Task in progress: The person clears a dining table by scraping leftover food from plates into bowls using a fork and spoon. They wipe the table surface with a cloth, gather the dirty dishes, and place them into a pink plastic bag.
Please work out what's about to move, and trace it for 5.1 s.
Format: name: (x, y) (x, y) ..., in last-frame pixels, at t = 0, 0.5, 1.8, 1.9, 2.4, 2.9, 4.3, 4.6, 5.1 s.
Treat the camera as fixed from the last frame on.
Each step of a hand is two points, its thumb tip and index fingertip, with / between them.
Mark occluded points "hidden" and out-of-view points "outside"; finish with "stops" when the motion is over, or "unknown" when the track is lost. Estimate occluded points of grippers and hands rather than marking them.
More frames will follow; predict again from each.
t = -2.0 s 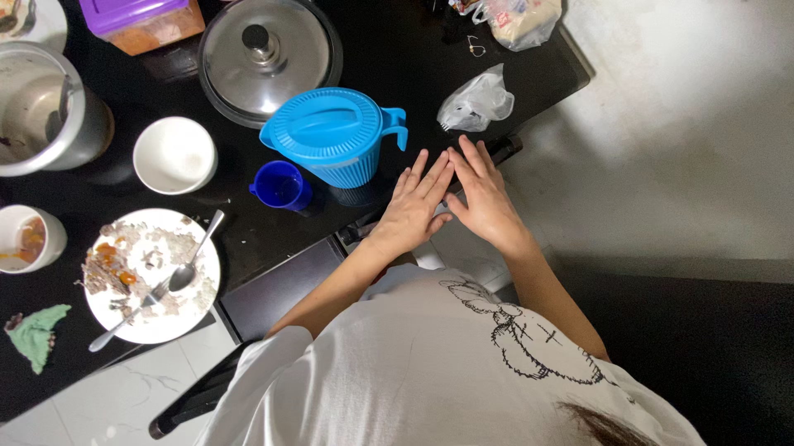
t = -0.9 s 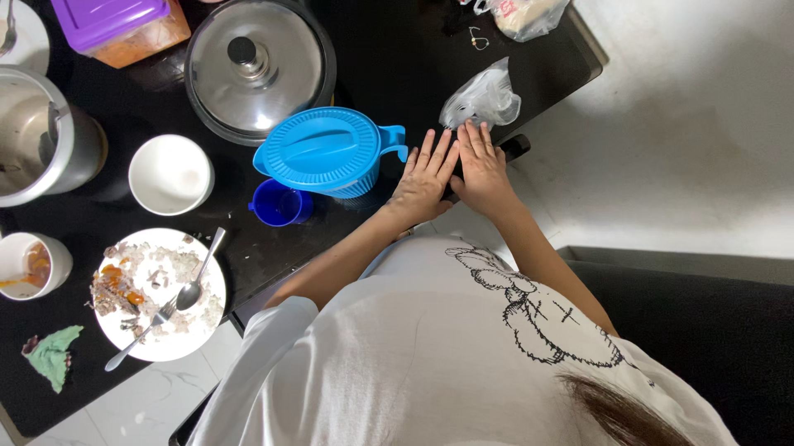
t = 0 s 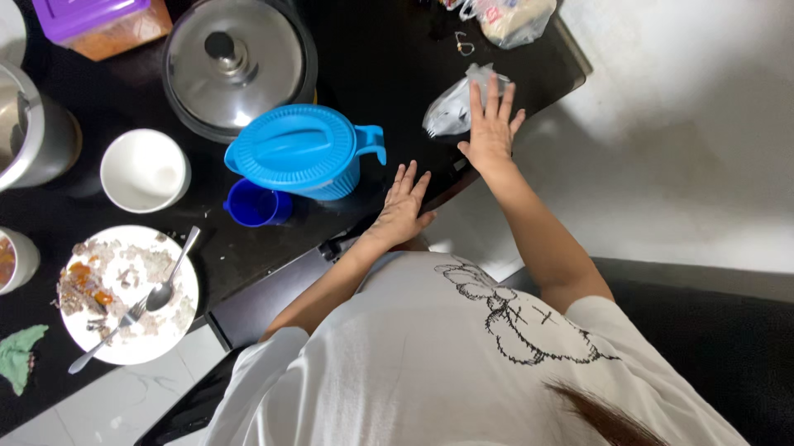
clear plastic bag of disposable cutlery: (457, 107) (445, 94) (455, 36) (459, 43) outside outside outside stops
light blue plastic pitcher: (300, 151) (300, 151) (300, 151) (300, 151) (300, 151) (300, 151) (378, 42) outside outside
dark blue plastic cup: (257, 203) (257, 203) (257, 203) (257, 203) (257, 203) (257, 203) (257, 203) (257, 203) (300, 176)
left hand: (432, 217)/(425, 174) (455, 123)/(407, 106) (466, 22)/(455, 20) (480, 39)/(461, 30) (501, 72)/(488, 6) (489, 92)/(475, 63) (410, 132)/(374, 106) (306, 181)/(252, 199) (328, 175)/(258, 186)
right hand: (461, 148)/(475, 85) (448, 85)/(456, 81) (471, 69)/(459, 59) (479, 64)/(463, 70) outside outside (427, 56)/(433, 34) outside (440, 40)/(460, 13)

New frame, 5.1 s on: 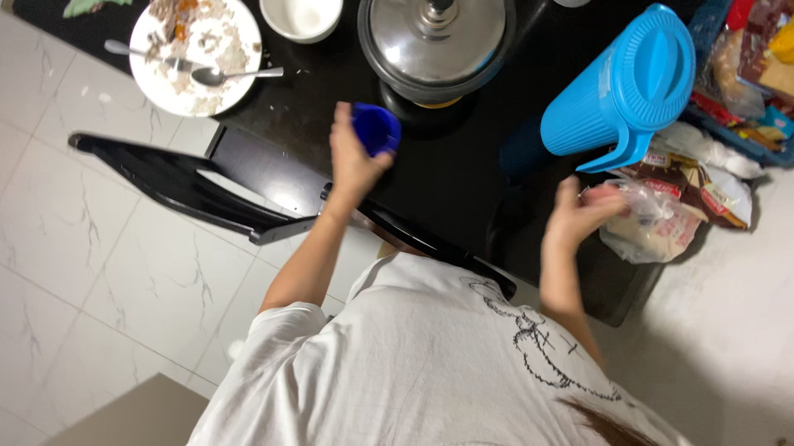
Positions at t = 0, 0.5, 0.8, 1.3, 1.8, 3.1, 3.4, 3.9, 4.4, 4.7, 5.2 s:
dark blue plastic cup: (373, 130) (490, 140) stops
black wooden chair: (174, 188) (174, 188) (174, 188) (174, 191) (190, 191) (220, 164) stops
metal fork: (151, 56) (151, 56) (151, 56) (151, 56) (151, 56) (166, 64) (170, 66) (83, 38) (65, 36) (80, 39) (99, 51)
metal spoon: (233, 76) (233, 76) (233, 76) (233, 76) (233, 76) (233, 76) (222, 75) (198, 57) (184, 64) (175, 83) (203, 75)
left hand: (388, 154)/(339, 102) (486, 184)/(468, 124) (395, 216)/(391, 185) (211, 228)/(199, 198) (198, 228)/(211, 212) (121, 42)/(116, 53) (131, 41)/(124, 49) (27, 37)/(23, 44) (14, 48)/(9, 56) (30, 47)/(25, 56) (50, 56)/(46, 63)
right hand: (566, 177)/(601, 180) (473, 162)/(521, 121) (476, 169)/(534, 141) (267, 164)/(266, 154) (268, 136)/(268, 136) (253, 14)/(247, 8) (238, 68)/(237, 57) (196, 74)/(203, 65) (179, 83)/(185, 77) (172, 98)/(177, 91) (200, 98)/(202, 93)

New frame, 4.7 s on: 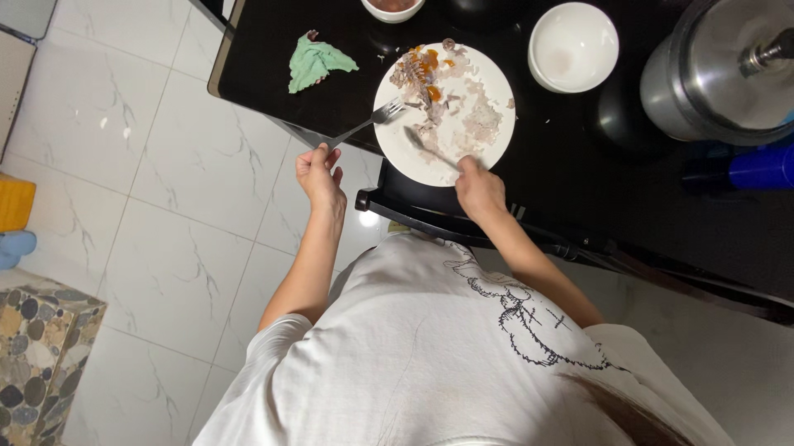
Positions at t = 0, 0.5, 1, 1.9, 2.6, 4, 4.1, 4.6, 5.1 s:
white dinner plate: (444, 114) (444, 114) (444, 114) (444, 114) (442, 113) (477, 45) (479, 41) (482, 54) (485, 57)
metal fork: (362, 126) (374, 134) (362, 131) (410, 135) (413, 132) (486, 84) (490, 81) (496, 89) (497, 91)
metal spoon: (435, 152) (467, 140) (451, 141) (455, 175) (489, 174) (571, 84) (583, 70) (541, 106) (555, 98)
left hand: (323, 145)/(318, 155) (335, 150)/(330, 157) (332, 145)/(323, 152) (385, 140)/(376, 153) (400, 138)/(403, 138) (496, 104)/(483, 85) (502, 101)/(487, 80) (507, 108)/(493, 91) (507, 112)/(494, 96)
right hand: (464, 175)/(465, 166) (494, 171)/(494, 165) (479, 168)/(479, 162) (496, 191)/(495, 183) (532, 194)/(531, 187) (639, 109)/(627, 88) (640, 101)/(634, 78) (614, 125)/(604, 105) (624, 121)/(617, 101)

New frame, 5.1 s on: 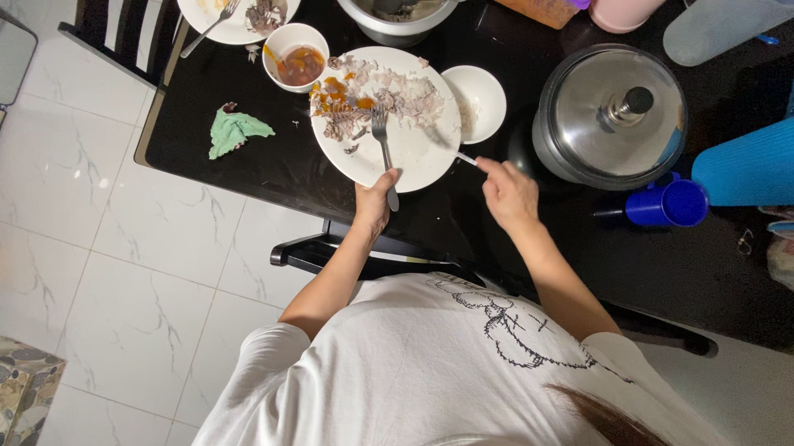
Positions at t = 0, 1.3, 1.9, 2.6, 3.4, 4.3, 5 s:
white dinner plate: (385, 119) (391, 120) (402, 135) (394, 127) (391, 121) (415, 139) (414, 138)
metal fork: (385, 154) (387, 152) (393, 165) (384, 157) (382, 150) (408, 170) (406, 173)
metal spoon: (454, 151) (456, 131) (444, 143) (455, 145) (466, 139) (411, 149) (471, 135)
left hand: (393, 172)/(385, 157) (394, 171)/(388, 156) (397, 183)/(395, 169) (387, 175)/(385, 162) (385, 169)/(382, 156) (403, 192)/(402, 167) (399, 190)/(393, 163)
right hand: (495, 177)/(484, 160) (485, 165)/(477, 147) (470, 176)/(463, 159) (483, 173)/(475, 157) (495, 165)/(489, 150) (443, 177)/(435, 160) (495, 163)/(490, 148)

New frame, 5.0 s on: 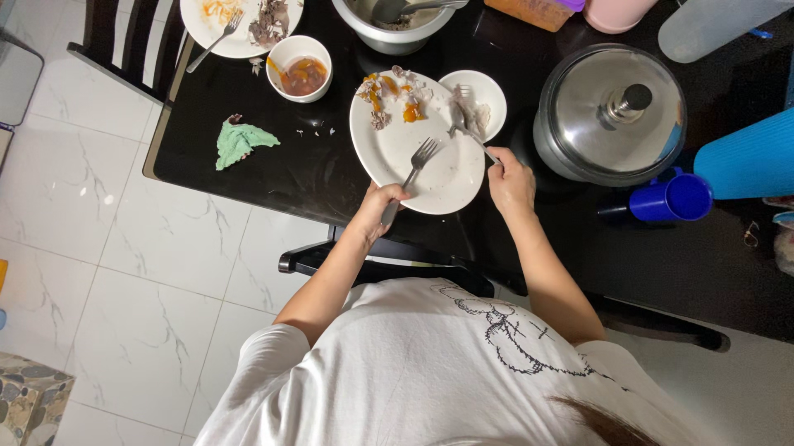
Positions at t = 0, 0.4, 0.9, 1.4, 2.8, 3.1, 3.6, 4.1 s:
metal spoon: (473, 136) (463, 144) (395, 142) (454, 131) (419, 94) (448, 110) (412, 115) (452, 115)
left hand: (404, 193)/(397, 167) (401, 189)/(394, 167) (406, 192)/(398, 161) (411, 200)/(401, 169) stops
right hand: (498, 163)/(492, 148) (495, 174)/(486, 160) (438, 177)/(426, 157) (477, 165)/(472, 148) (446, 129)/(436, 111) (468, 139)/(462, 122) (440, 151)/(434, 132) (473, 149)/(468, 132)

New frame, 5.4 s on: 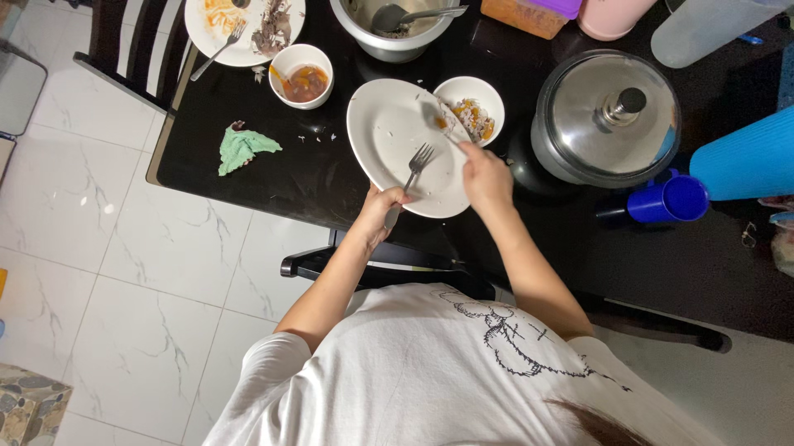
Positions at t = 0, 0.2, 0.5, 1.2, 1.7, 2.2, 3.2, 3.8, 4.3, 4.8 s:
white dinner plate: (412, 147) (409, 149) (408, 151) (413, 143) (411, 140) (408, 138) (407, 129) (404, 119) (401, 124) (387, 134)
metal fork: (409, 182) (408, 183) (405, 183) (407, 177) (402, 170) (400, 165) (402, 153) (392, 144) (392, 152) (367, 163)
metal spoon: (447, 131) (440, 123) (462, 117) (411, 143) (460, 138) (479, 120) (432, 144) (458, 148) (485, 133) (504, 138)
left hand: (405, 197)/(396, 169) (403, 197)/(395, 171) (398, 200)/(393, 176) (400, 192)/(393, 160) (398, 188)/(388, 156) (397, 182)/(387, 156) (400, 169)/(383, 138) (396, 166)/(388, 147) (397, 174)/(388, 153) (372, 186)/(372, 174)
right hand: (470, 159)/(461, 142) (465, 156)/(455, 139) (480, 139)/(474, 119) (455, 173)/(442, 156) (487, 164)/(479, 148) (499, 145)/(493, 129) (474, 168)/(461, 153) (495, 171)/(485, 160) (504, 159)/(499, 141) (526, 168)/(522, 153)

